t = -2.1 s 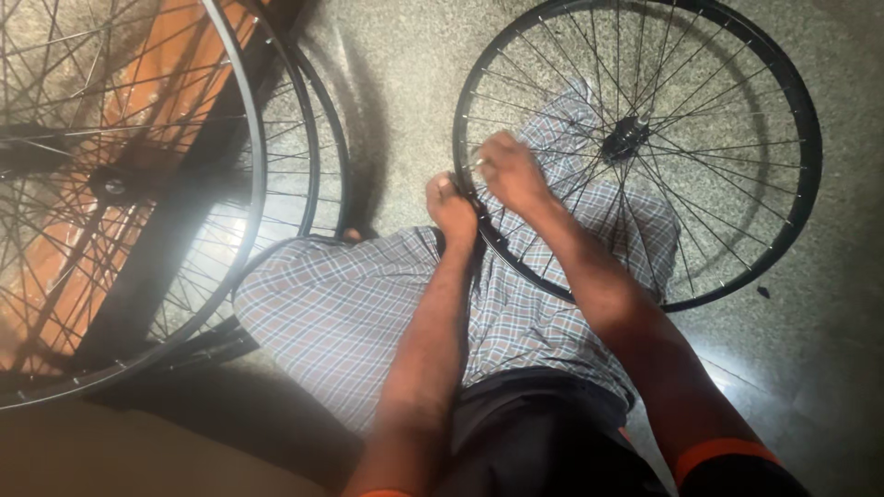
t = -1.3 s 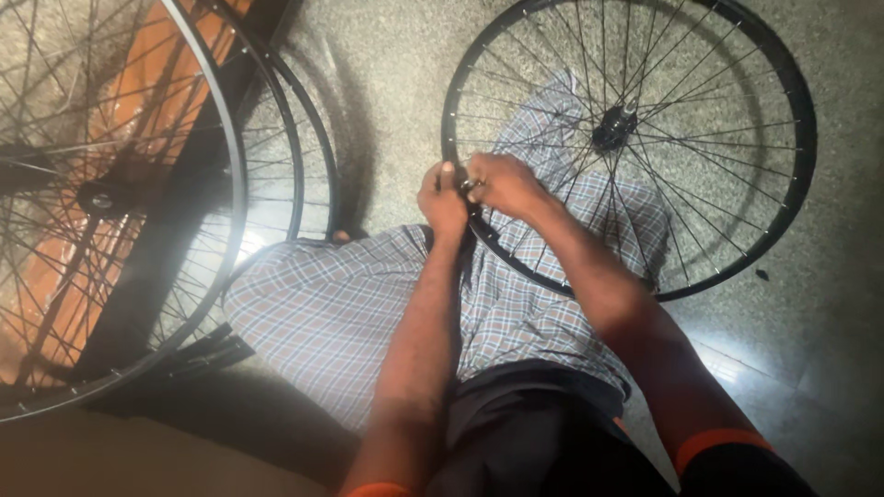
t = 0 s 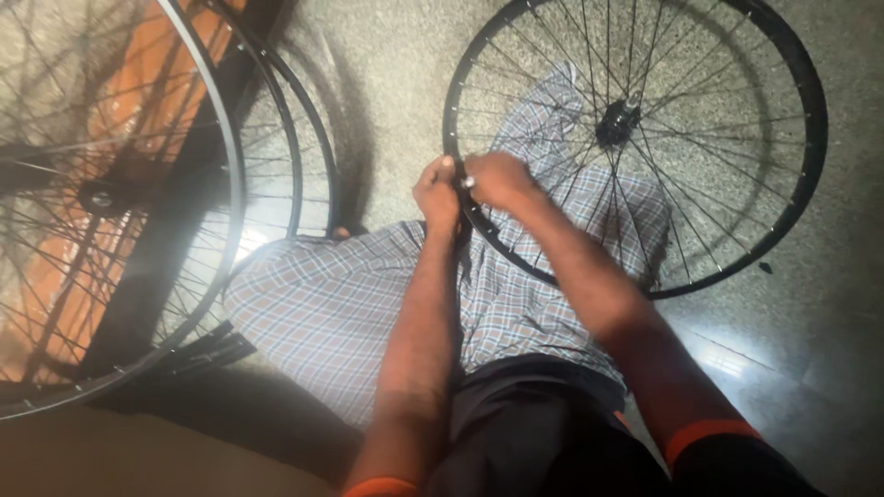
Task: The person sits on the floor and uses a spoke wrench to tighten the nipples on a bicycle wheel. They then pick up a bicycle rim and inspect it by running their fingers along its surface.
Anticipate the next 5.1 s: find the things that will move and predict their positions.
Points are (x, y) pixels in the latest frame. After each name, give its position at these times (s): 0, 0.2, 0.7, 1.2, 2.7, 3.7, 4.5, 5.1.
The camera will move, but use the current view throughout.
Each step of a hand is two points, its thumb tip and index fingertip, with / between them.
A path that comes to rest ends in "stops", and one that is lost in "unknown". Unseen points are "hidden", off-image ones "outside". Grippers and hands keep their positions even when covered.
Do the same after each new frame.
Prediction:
black spoked bicycle wheel: (627, 133) (625, 132) (622, 134) (624, 132) outside outside (790, 10) (780, 5)
small round metal spoke wrench: (468, 181) (470, 181) (466, 183) (469, 184) (565, 105) (618, 64) (635, 111) (618, 108)
left hand: (448, 162)/(452, 159) (446, 161)/(450, 158) (446, 163)/(449, 161) (446, 161)/(451, 159) (633, 302)/(640, 242) (697, 233)/(725, 49) (727, 279)/(753, 141) (699, 298)/(720, 134)
right hand: (478, 187)/(475, 172) (473, 199)/(465, 179) (469, 190)/(470, 180) (470, 195)/(472, 182) (580, 117)/(584, 97) (669, 76)/(625, 56) (664, 131)/(631, 95) (695, 141)/(632, 90)

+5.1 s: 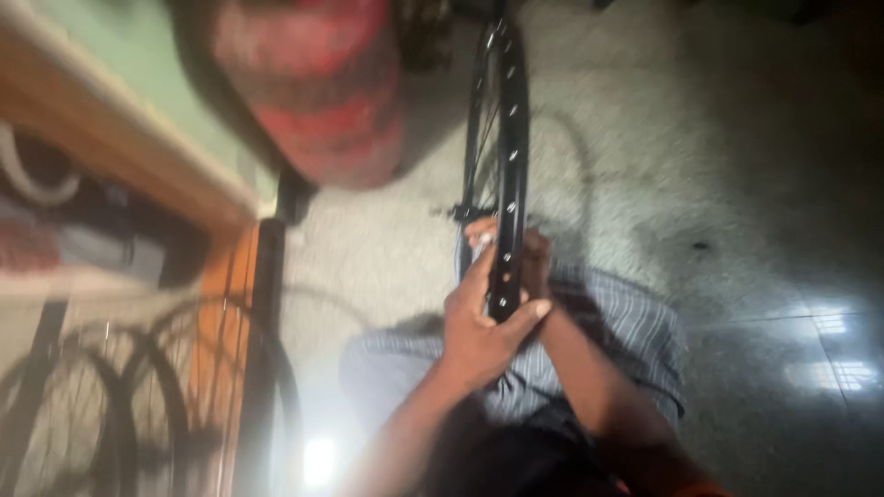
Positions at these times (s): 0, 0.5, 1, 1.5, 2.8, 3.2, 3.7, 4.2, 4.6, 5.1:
black spoked bicycle wheel: (504, 186) (490, 196) (512, 193) (485, 196) (471, 212) (452, 226) (438, 249) (482, 239) (544, 210) (575, 212)
small round metal spoke wrench: (483, 240) (483, 241) (484, 234) (464, 235) hidden hidden (455, 298) (496, 257) (530, 222) (559, 223)
bunch of three spoked bicycle wheels: (117, 435) (117, 435) (117, 435) (132, 439) (254, 389) (244, 397) (232, 403) (259, 396) (249, 372) (301, 347)
left hand: (545, 303)/(507, 238) (549, 287)/(505, 231) (186, 344)/(161, 349) (159, 424)/(132, 444) (337, 358)/(309, 357) (330, 339)/(300, 333) (327, 380)/(285, 367) (386, 374)/(347, 342) (408, 373)/(338, 329) (419, 340)/(373, 286)
right hand: (520, 237)/(488, 229) (518, 274)/(489, 241) (522, 225)/(488, 236) (481, 240)/(469, 235) (459, 252)/(456, 247) (468, 259)/(461, 252) (441, 306)/(441, 288) (491, 268)/(487, 259) (530, 228)/(529, 227) (564, 215)/(561, 227)

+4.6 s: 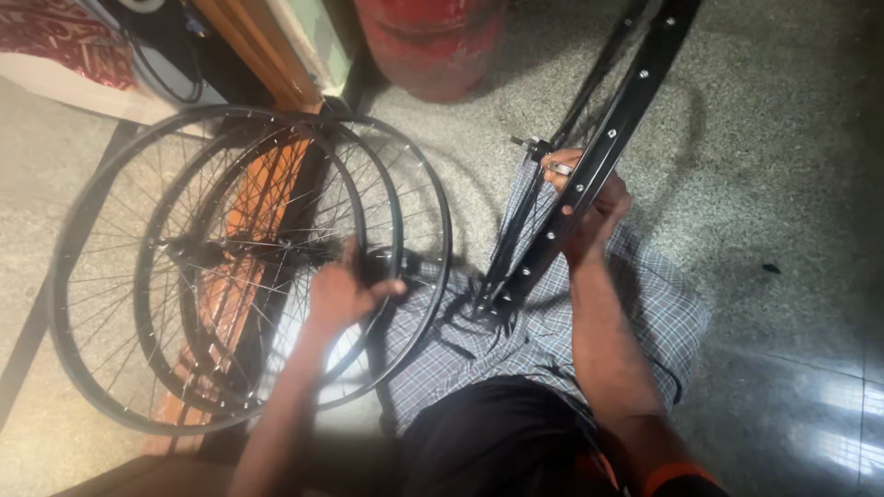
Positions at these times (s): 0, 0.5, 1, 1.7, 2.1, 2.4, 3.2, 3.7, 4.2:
black spoked bicycle wheel: (580, 159) (614, 167) (683, 164) (865, 145) outside outside outside (671, 110) (587, 126)
small round metal spoke wrench: (561, 168) (592, 176) (701, 123) hidden hidden hidden hidden hidden hidden
bunch of three spoked bicycle wheels: (251, 260) (300, 247) (428, 180) (621, 114) (787, 55) (846, 23) (804, 85) stops
left hand: (404, 294)/(345, 238) (419, 266)/(382, 202) (511, 241)/(493, 166) (663, 164)/(651, 102) (822, 139)/(854, 68) outside (615, 19)/(668, 19) (641, 281)/(642, 218) (588, 237)/(542, 155)
right hand: (559, 175)/(558, 174) (600, 168)/(593, 181) (736, 122)/(697, 130) outside outside outside outside (699, 67)/(688, 79) (592, 120)/(567, 120)

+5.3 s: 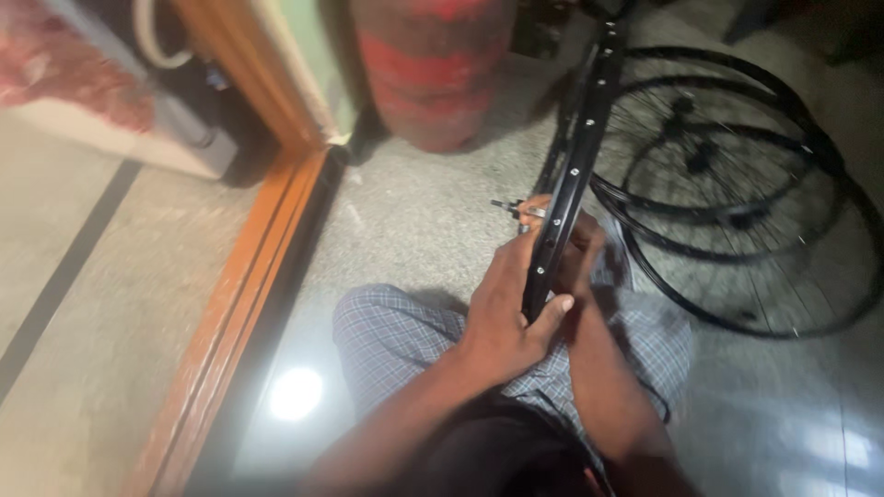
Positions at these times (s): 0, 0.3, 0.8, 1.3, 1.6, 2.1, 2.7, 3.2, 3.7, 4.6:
black spoked bicycle wheel: (566, 193) (563, 187) (538, 191) (532, 176) (559, 182) (553, 191) (549, 188) (554, 178) (556, 180) (548, 177)
left hand: (568, 300)/(536, 225) (584, 270)/(554, 212) (589, 273)/(532, 202) (552, 274)/(517, 197) (586, 288)/(552, 213) (575, 297)/(545, 229) (562, 303)/(530, 229) (572, 293)/(537, 205) (567, 287)/(529, 218) (584, 293)/(528, 219)
right hand: (541, 225)/(529, 217) (558, 221)/(551, 208) (535, 213)/(528, 209) (514, 230)/(507, 225) (531, 237)/(522, 232) (537, 230)/(527, 225) (533, 240)/(517, 228) (555, 224)/(530, 209) (557, 253)/(555, 244) (553, 265)/(559, 233)

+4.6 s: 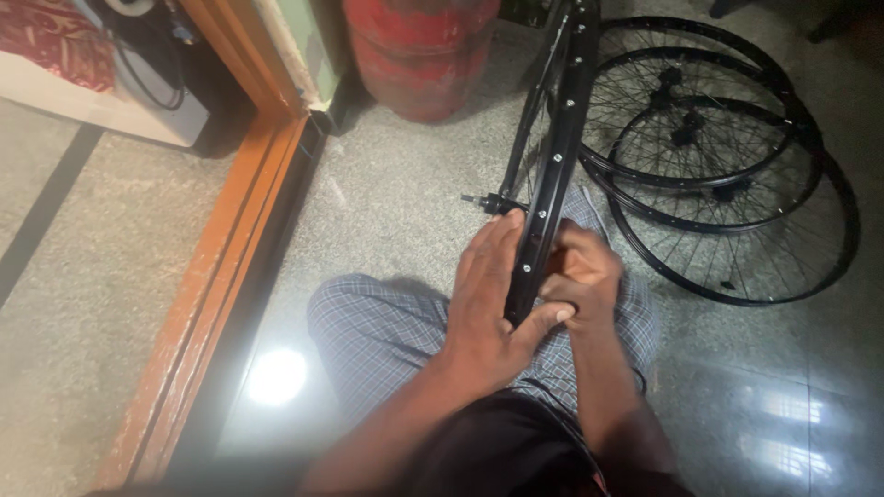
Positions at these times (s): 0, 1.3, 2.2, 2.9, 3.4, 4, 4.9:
black spoked bicycle wheel: (544, 179) (552, 181) (536, 183) (472, 194) (505, 175) stops
left hand: (571, 312)/(518, 223) (583, 313)/(545, 222) (558, 306)/(520, 222) (529, 294)/(459, 227) (528, 305)/(483, 227) (537, 322)/(494, 246) (533, 323)/(486, 242)
right hand: (539, 275)/(549, 242) (556, 228)/(527, 235) (543, 229)/(513, 224) (500, 229)/(481, 222) (493, 238)/(482, 221) (505, 280)/(487, 237) (504, 286)/(506, 272)

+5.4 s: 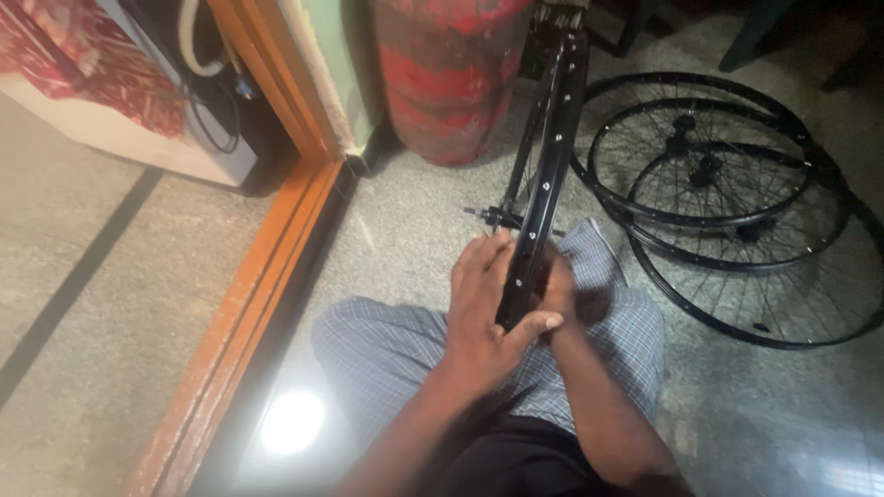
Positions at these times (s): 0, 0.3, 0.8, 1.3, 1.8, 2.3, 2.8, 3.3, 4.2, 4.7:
black spoked bicycle wheel: (539, 193) (531, 192) (527, 191) (525, 191) (520, 196) (530, 200) (518, 197) (520, 191) (521, 195) (508, 197)
small round metal spoke wrench: hidden hidden hidden hidden (525, 258) (545, 240) (521, 254) hidden hidden hidden
left hand: (559, 321)/(514, 245) (555, 318)/(509, 242) (553, 313)/(511, 238) (548, 302)/(504, 227) (546, 299)/(497, 219) (522, 328)/(505, 278) (538, 293)/(494, 224) (540, 308)/(493, 238) (546, 292)/(501, 224) (539, 295)/(495, 227)
right hand: (524, 256)/(524, 244) (526, 294)/(515, 267) (534, 287)/(525, 259) (526, 256)/(521, 236) (519, 252)/(511, 233) (539, 255)/(542, 234) (527, 250)/(514, 239) (524, 262)/(526, 255) (522, 256)/(520, 230) (544, 296)/(515, 256)

